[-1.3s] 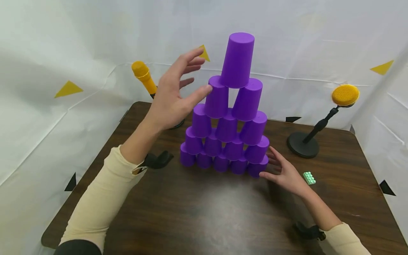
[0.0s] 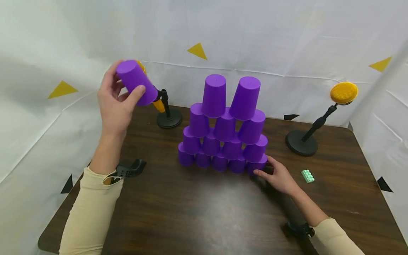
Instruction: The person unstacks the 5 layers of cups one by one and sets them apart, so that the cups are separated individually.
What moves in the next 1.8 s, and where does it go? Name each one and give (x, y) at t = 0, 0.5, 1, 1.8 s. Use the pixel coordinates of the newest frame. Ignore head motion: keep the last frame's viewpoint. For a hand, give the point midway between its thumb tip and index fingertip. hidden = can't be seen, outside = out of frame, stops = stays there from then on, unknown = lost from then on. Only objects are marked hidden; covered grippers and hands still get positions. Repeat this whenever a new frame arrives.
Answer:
purple plastic cup: (137, 83) (116, 130) stops
left hand: (141, 78) (119, 125) (120, 127) (174, 85)

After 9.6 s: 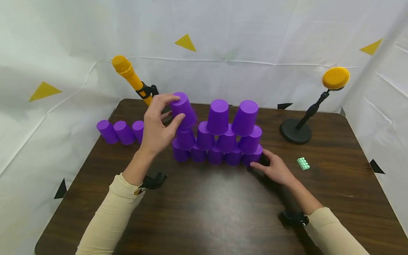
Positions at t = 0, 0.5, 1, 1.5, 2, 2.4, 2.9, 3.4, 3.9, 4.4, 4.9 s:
purple plastic cup: (184, 110) (157, 121) (160, 132) stops
purple plastic cup: (218, 117) (218, 117) (218, 117) (218, 117) (218, 117) (218, 117) (219, 116) (195, 117) (106, 140) (101, 147) (102, 146)
left hand: (183, 108) (160, 118) (164, 130) (163, 130) (160, 118) (202, 113) (226, 115) (198, 117) (111, 135) (106, 143) (106, 143)

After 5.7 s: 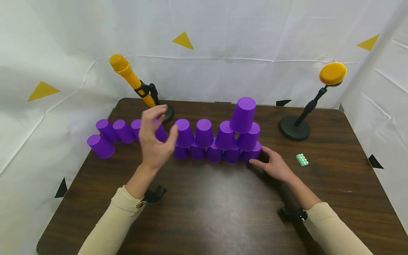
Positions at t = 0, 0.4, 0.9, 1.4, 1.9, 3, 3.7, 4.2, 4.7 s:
purple plastic cup: (243, 115) (243, 115) (241, 114) (161, 124) (120, 144) stops
purple plastic cup: (184, 132) (184, 132) (184, 132) (184, 132) (184, 132) (184, 132) (185, 131) (174, 129) (139, 141)
left hand: (173, 117) (241, 113) (246, 113) (164, 125) (125, 141) (125, 134) (189, 130) (176, 129) (144, 138)

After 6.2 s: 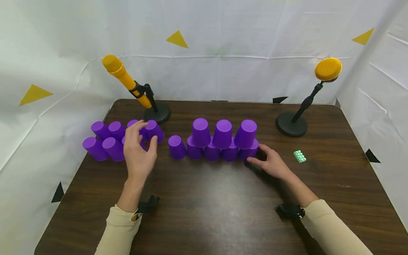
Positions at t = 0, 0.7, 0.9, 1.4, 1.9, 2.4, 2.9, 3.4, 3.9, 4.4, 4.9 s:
purple plastic cup: (201, 132) (202, 132) (201, 133) (152, 132) (151, 144) stops
purple plastic cup: (222, 135) (222, 135) (222, 135) (222, 135) (222, 135) (222, 135) (222, 135) (222, 135) (223, 133) (210, 135) (135, 149)
left hand: (157, 131) (207, 132) (205, 132) (158, 132) (157, 142) (157, 142) (155, 135) (215, 133) (227, 131) (214, 134) (136, 146)

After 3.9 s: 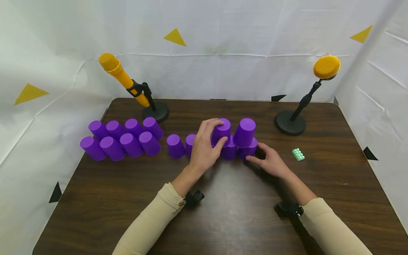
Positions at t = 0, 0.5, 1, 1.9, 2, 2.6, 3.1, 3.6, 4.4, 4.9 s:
purple plastic cup: (222, 132) (209, 134) (133, 148) (89, 164) (89, 164) (83, 163) stops
purple plastic cup: (245, 132) (245, 132) (245, 132) (245, 132) (245, 132) (245, 132) (245, 132) (245, 131) (148, 145) (108, 164)
left hand: (226, 130) (212, 133) (134, 145) (90, 160) (90, 161) (118, 143) (236, 136) (248, 130) (152, 145) (113, 159)

